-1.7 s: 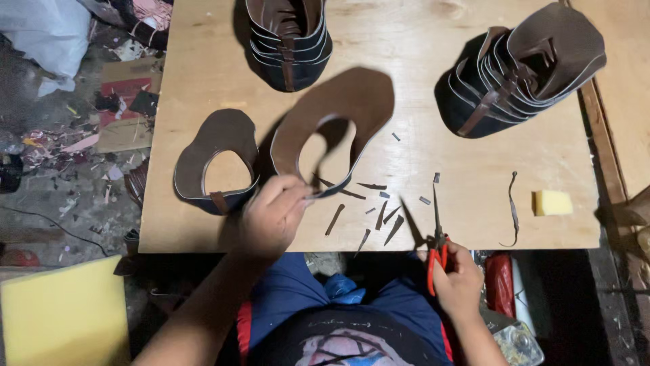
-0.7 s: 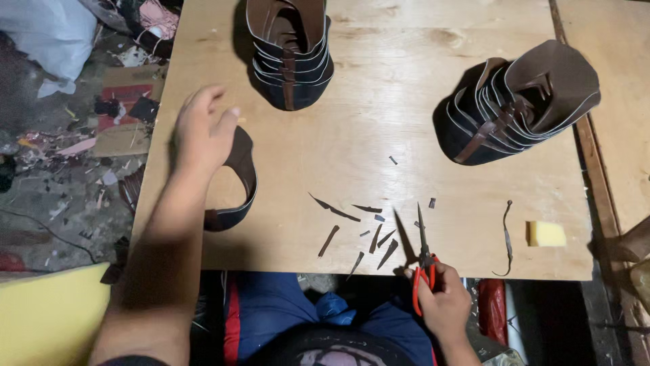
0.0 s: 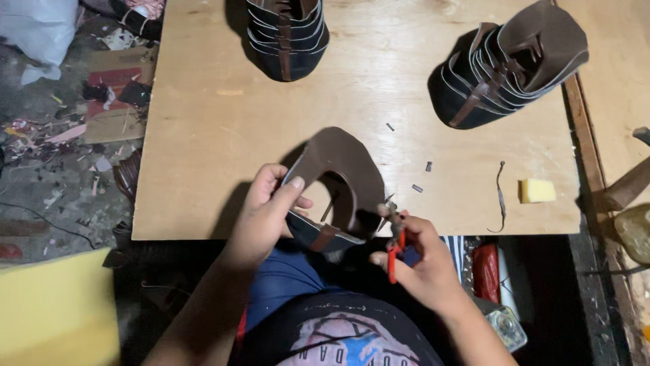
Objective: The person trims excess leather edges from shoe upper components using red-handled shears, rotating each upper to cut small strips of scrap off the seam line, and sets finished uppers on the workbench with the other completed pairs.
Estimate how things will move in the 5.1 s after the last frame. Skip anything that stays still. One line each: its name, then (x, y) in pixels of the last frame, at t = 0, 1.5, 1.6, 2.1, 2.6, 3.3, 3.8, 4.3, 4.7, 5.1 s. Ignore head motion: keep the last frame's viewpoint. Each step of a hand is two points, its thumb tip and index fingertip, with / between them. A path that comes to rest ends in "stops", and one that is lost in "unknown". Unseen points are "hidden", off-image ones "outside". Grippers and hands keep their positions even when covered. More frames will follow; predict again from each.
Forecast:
red-handled shears: (396, 230) (396, 274) (397, 274) (395, 273) (392, 272) (393, 270) (391, 274) (440, 228) (411, 244) (433, 217)
black and brown leather shoe upper: (333, 190) (361, 202) (363, 201) (364, 196) (364, 192) (370, 191) (359, 184) (376, 179) (359, 189) (380, 205)
left hand: (294, 181)/(296, 180) (351, 217)/(352, 179) (351, 217)/(353, 176) (358, 226)/(364, 194) (360, 232)/(373, 200) (347, 211)/(356, 184) (337, 207)/(344, 176) (374, 237)/(381, 209) (367, 226)/(369, 205) (382, 243)/(390, 219)
right hand: (382, 262)/(398, 230) (404, 301)/(384, 286) (404, 304)/(385, 289) (399, 300)/(381, 288) (393, 298)/(382, 285) (389, 296)/(381, 282) (392, 298)/(385, 290) (405, 240)/(425, 220) (386, 259)/(400, 236) (396, 242)/(406, 221)

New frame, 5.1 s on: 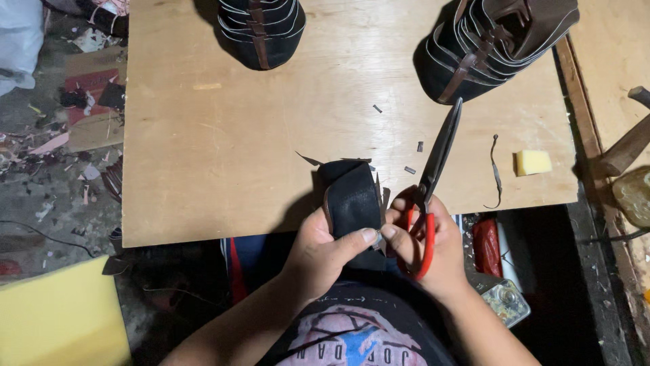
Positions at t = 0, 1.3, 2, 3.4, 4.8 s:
red-handled shears: (424, 201) (412, 208) (389, 227) (377, 253) (413, 216)
black and brown leather shoe upper: (351, 201) (328, 179) (320, 194) (322, 200) (327, 197)
left hand: (371, 234)/(378, 208) (364, 239)/(356, 207) (338, 216)/(333, 183) (340, 218)/(334, 172) (343, 230)/(334, 182)
right hand: (387, 230)/(397, 207) (381, 251)/(394, 220) (386, 262)/(381, 239) (378, 281)/(371, 266) (401, 245)/(400, 227)

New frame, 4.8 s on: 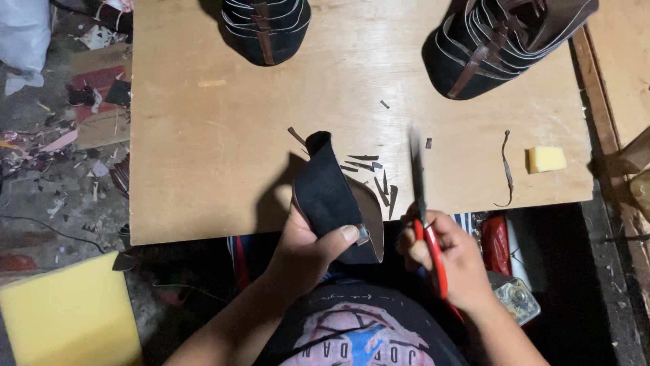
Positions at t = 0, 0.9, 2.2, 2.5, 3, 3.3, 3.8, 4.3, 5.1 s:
red-handled shears: (421, 217) (397, 247) (441, 212) (442, 208) (432, 199) (430, 202) (450, 207) (463, 203) (470, 200)
black and brown leather shoe upper: (333, 199) (318, 191) (278, 164) (257, 107) outside outside outside stops
black and brown leather shoe upper: (544, 19) (544, 19) (544, 19) (544, 19) (544, 19) (544, 19) (544, 19) (544, 19) outside
left hand: (349, 232)/(341, 182) (340, 211)/(322, 171) (241, 215)/(251, 187) (246, 167)/(250, 154) outside (297, 13)/outside (360, 68)/(360, 36) (482, 92)/(499, 75) outside
right hand: (409, 247)/(408, 228) (391, 284)/(390, 253) (433, 227)/(443, 216) (431, 225)/(441, 212) (419, 213)/(433, 200) (419, 216)/(433, 205) (434, 220)/(449, 210) (448, 216)/(461, 207) (453, 215)/(467, 208)

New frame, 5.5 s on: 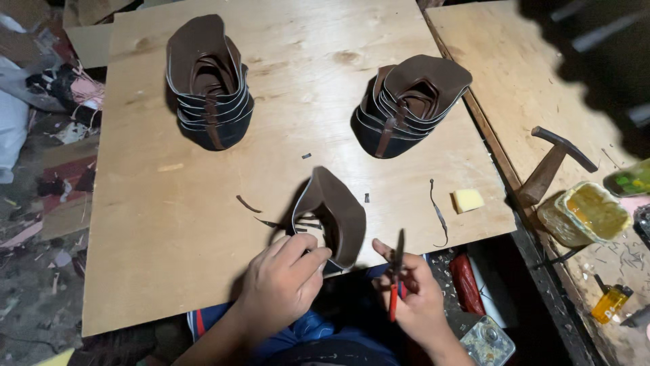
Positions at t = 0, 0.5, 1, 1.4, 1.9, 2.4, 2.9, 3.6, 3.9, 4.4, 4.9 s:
red-handled shears: (396, 274) (374, 269) (323, 313) (325, 320) (325, 322) (326, 321) (326, 319) (329, 318) (330, 316) (324, 316) (335, 299)
black and brown leather shoe upper: (329, 219) (314, 262) (271, 262) (273, 266) (261, 256) (272, 265) (275, 264) (281, 263) (272, 257) (276, 260) (271, 256)
left hand: (320, 267)/(327, 253) (307, 342)/(305, 301) (260, 295)/(263, 269) (261, 293)/(262, 259) (251, 278)/(246, 243) (268, 294)/(264, 250) (275, 294)/(267, 251) (287, 295)/(291, 264) (246, 278)/(263, 250) (275, 286)/(274, 251) (236, 277)/(256, 245)
right hand: (382, 282)/(391, 263) (333, 317)/(348, 279) (325, 357)/(320, 322) (329, 354)/(323, 331) (329, 360)/(320, 333) (329, 352)/(320, 337) (333, 345)/(320, 337) (333, 341)/(323, 336) (334, 341)/(326, 333) (332, 336)/(318, 337) (340, 321)/(325, 315)

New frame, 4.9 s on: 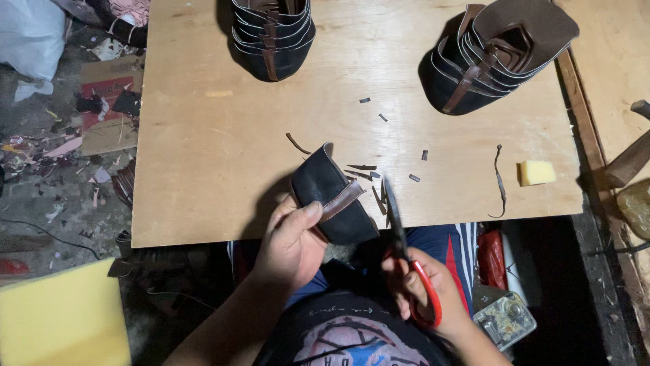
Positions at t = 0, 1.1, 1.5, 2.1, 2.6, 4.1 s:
red-handled shears: (401, 250) (389, 251) (384, 258) (386, 260) (389, 256) (441, 220)
black and brown leather shoe upper: (331, 197) (328, 203) (337, 210) (344, 215) (344, 208) (288, 177)
left hand: (317, 210)/(337, 180) (345, 215)/(342, 188) (350, 217)/(341, 185) (355, 220)/(345, 183) (366, 231)/(351, 189) (247, 198)/(257, 193)
right hand: (408, 272)/(385, 265) (385, 281)/(381, 257) (384, 284)/(373, 268) (394, 284)/(371, 274) (385, 275)/(378, 267) (428, 237)/(442, 227)

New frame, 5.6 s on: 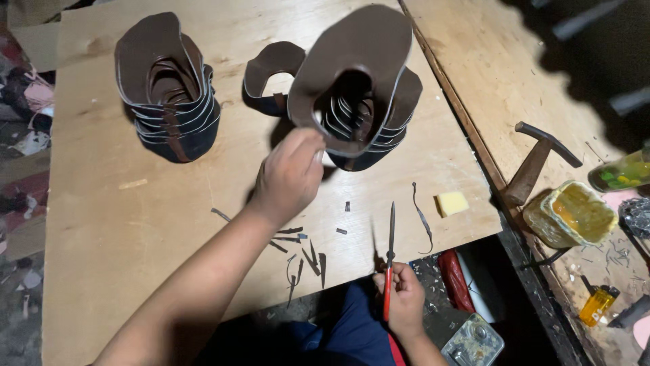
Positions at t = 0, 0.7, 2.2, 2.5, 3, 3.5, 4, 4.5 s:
red-handled shears: (390, 260) (373, 277) (305, 343) (306, 349) (312, 343) (348, 293) (314, 342) (316, 332)
black and brown leather shoe upper: (350, 81) (295, 252) (205, 320) (206, 321) (218, 315) (188, 330) (212, 309) (176, 325)
left hand: (315, 159)/(320, 145) (267, 303)/(249, 271) (243, 330)/(241, 288) (241, 333)/(242, 285) (252, 329)/(249, 287) (250, 352)/(261, 306) (270, 341)/(276, 321) (234, 319)/(235, 298)
right hand: (378, 276)/(382, 271) (336, 297)/(358, 270) outside/(298, 358) outside/(294, 359) outside/(306, 362) (312, 330)/(327, 299) (291, 354)/(309, 322) outside/(304, 328)

